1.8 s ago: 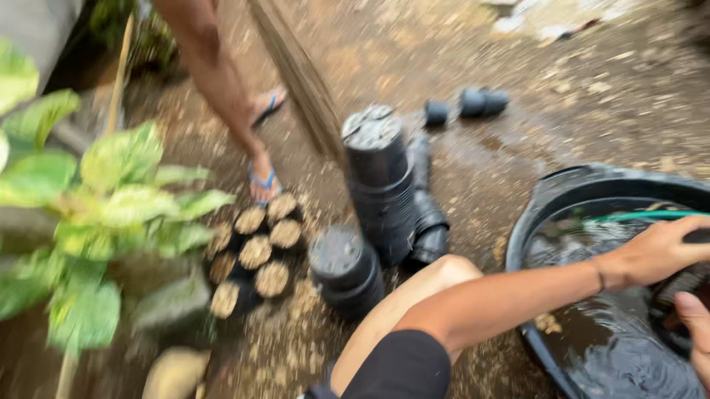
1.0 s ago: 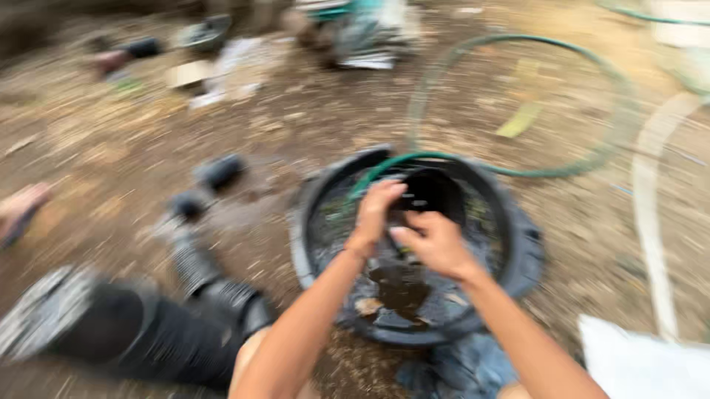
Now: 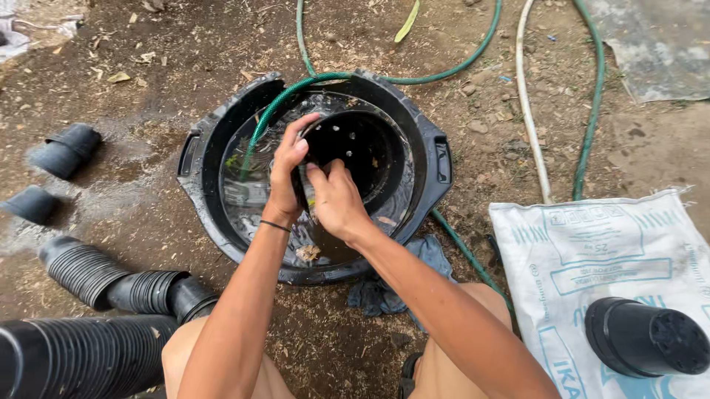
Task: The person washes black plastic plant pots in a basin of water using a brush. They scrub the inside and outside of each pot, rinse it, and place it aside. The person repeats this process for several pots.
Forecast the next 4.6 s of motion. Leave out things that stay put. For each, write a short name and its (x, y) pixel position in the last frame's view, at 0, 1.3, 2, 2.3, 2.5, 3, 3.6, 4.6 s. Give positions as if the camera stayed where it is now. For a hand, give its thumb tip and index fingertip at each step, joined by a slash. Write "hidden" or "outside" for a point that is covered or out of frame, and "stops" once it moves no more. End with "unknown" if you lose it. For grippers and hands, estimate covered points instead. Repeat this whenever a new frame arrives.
black plastic plant pot: (351, 164) (350, 122) (306, 110) (308, 131) (310, 125) (327, 100) (341, 95) (349, 129)
small scrub brush: (307, 191) (312, 151) (285, 146) (298, 179) (302, 173) (336, 106) (355, 98) hidden
left hand: (301, 149)/(317, 119) (296, 120)/(306, 99) (254, 94)/(262, 90) (293, 112)/(280, 106) (298, 117)/(284, 105) (328, 145)/(287, 93) (340, 157)/(309, 119) (303, 124)/(297, 97)
right hand: (314, 163)/(323, 168) (313, 155)/(308, 144) (282, 144)/(277, 133) (306, 183)/(301, 163) (301, 160)/(298, 159) (344, 80)/(325, 77) (328, 120)/(338, 88) (308, 137)/(311, 138)

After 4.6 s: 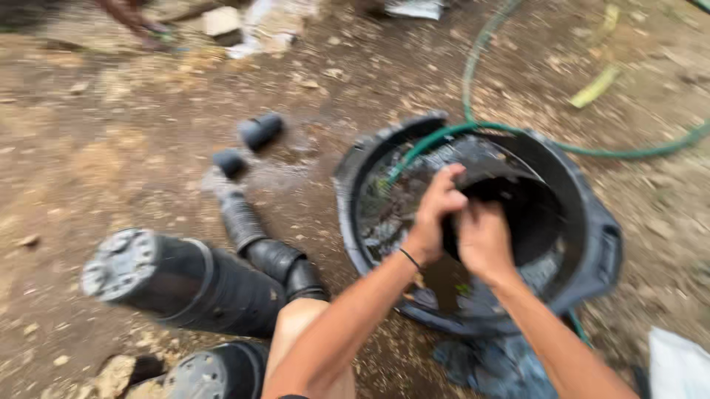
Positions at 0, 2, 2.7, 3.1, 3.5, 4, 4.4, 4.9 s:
black plastic plant pot: (506, 216) (511, 239) (523, 208) (531, 213) (440, 198) (425, 204) (503, 238) (552, 245)
small scrub brush: hidden hidden (614, 230) (520, 240) (456, 246) (450, 249) (474, 292) (502, 288)
left hand: (457, 197)/(459, 165) (492, 275)/(512, 249) (519, 229)/(499, 179) (522, 226)/(481, 184) (465, 218)/(411, 165) (402, 210)/(385, 173) (488, 255)/(462, 198) (517, 246)/(508, 206)
right hand: (455, 209)/(456, 208) (506, 313)/(522, 294) (595, 243)/(643, 221) (504, 240)/(514, 226) (449, 235)/(452, 228) (449, 264)/(454, 233) (475, 266)/(481, 254) (505, 282)/(511, 266)

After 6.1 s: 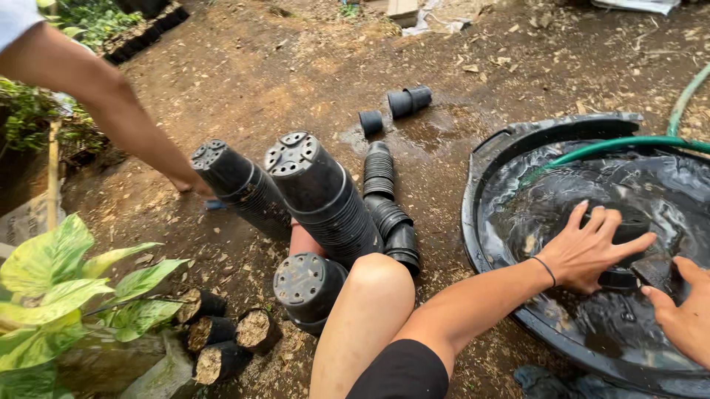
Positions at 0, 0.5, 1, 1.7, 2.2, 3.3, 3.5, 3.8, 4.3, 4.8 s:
black plastic plant pot: (616, 242) (596, 171) (565, 235) (606, 196) (607, 180) (596, 191) (586, 205) (577, 222) (628, 217) (659, 209)
small scrub brush: (657, 275) (645, 238) hidden hidden hidden hidden hidden hidden (629, 165) (615, 182)
left hand: (600, 288)/(664, 229) (614, 209)/(566, 127) (609, 224)/(564, 175) (613, 203)/(581, 146) (601, 184)/(577, 141) (573, 171)/(562, 160) (562, 177)/(560, 164) (568, 190)/(571, 169) (568, 161)/(604, 179) (589, 163)/(620, 176)
right hand: (633, 277)/(666, 257) (613, 237)/(627, 238) unknown

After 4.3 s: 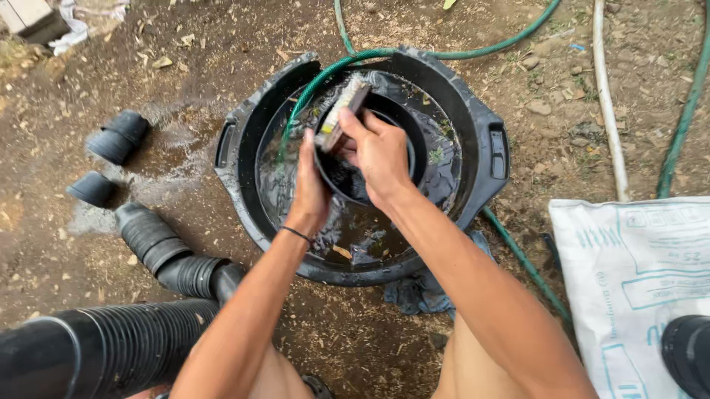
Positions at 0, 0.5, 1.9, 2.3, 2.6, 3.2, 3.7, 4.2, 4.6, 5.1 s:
black plastic plant pot: (372, 150) (383, 132) (338, 188) (289, 178) (289, 168) (302, 180) (300, 173) (306, 173) (309, 169) (343, 153)
small scrub brush: (342, 113) (343, 135) (330, 232) (328, 211) (327, 197) (318, 189) (320, 176) (341, 162) (335, 169) (386, 154)
left hand: (300, 133)/(337, 127) (316, 126)/(344, 120) (320, 168)/(327, 145) (277, 168)/(270, 139) (301, 200)/(286, 150) (315, 207)/(279, 153) (317, 197)/(285, 142) (321, 197)/(287, 142) (325, 192)/(293, 137) (323, 186)/(306, 146)
right hand: (341, 120)/(333, 114) (344, 133)/(343, 114) (322, 238)/(326, 214) (388, 214)/(373, 187) (339, 216)/(332, 179) (335, 195)/(316, 168) (342, 185)/(318, 159) (350, 185)/(330, 155) (352, 177)/(340, 148) (383, 149)/(385, 144)

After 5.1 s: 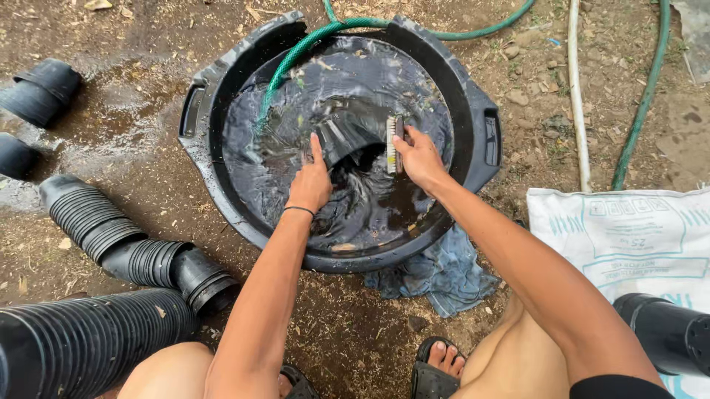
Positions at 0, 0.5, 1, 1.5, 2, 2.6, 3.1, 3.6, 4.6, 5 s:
black plastic plant pot: (348, 139) (364, 145) (355, 109) (372, 106) (360, 122) (350, 104) (367, 126) (353, 141) (384, 130) (361, 105)
small scrub brush: (395, 143) (420, 135) (414, 112) (390, 149) (411, 105) (381, 121) (400, 112) (405, 118) (391, 156) (388, 135)
left hand: (325, 174)/(307, 129) (338, 144)/(345, 148) (342, 131)/(351, 132) (323, 105)/(360, 93) (341, 121)/(372, 124) (366, 135)/(379, 134) (388, 162)/(379, 159) (385, 163)/(378, 172) (320, 134)/(382, 119) (328, 121)/(376, 102)
right hand: (393, 138)/(393, 131) (395, 152)/(430, 131) (407, 123)/(430, 89) (396, 140)/(405, 124) (381, 128)/(412, 101) (374, 143)/(384, 93) (392, 128)/(407, 87) (397, 132)/(417, 92) (381, 180)/(390, 131) (385, 155)/(396, 101)

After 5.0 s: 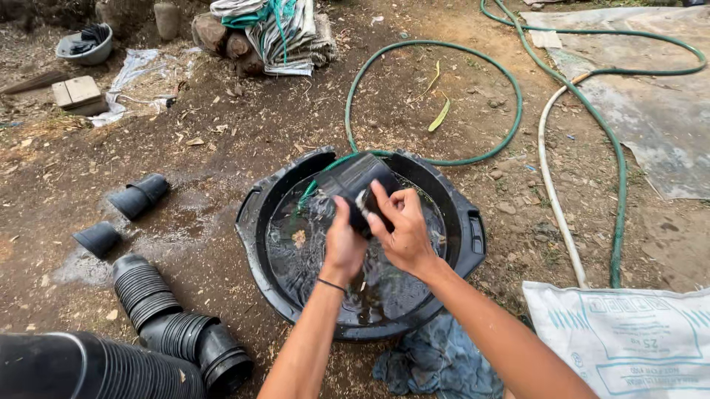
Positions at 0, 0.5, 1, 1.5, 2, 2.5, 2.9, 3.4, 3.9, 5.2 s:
black plastic plant pot: (357, 191) (349, 195) (345, 193) (342, 212) (342, 206) (335, 204) (332, 190) (345, 210) (337, 232) (338, 236)
small scrub brush: (371, 205) (362, 217) (353, 219) (384, 187) (377, 177) (364, 184) (362, 180) (378, 193) (366, 214) (365, 222)
left hand: (334, 199)/(368, 190) (306, 195)/(348, 181) (313, 200)/(352, 185) (351, 199)/(380, 202) (343, 198)/(370, 211) (322, 186)/(350, 182) (341, 196)/(336, 184) (350, 214)/(342, 200) (341, 230)/(341, 215) (331, 234)/(334, 223)
right hand: (369, 218)/(375, 184) (359, 230)/(360, 194) (355, 224)/(363, 189) (378, 193)/(393, 169) (363, 191)/(375, 179) (364, 181)/(376, 159) (359, 175)/(364, 159) (379, 183)/(382, 172) (377, 202)/(383, 186) (371, 218)/(376, 198)

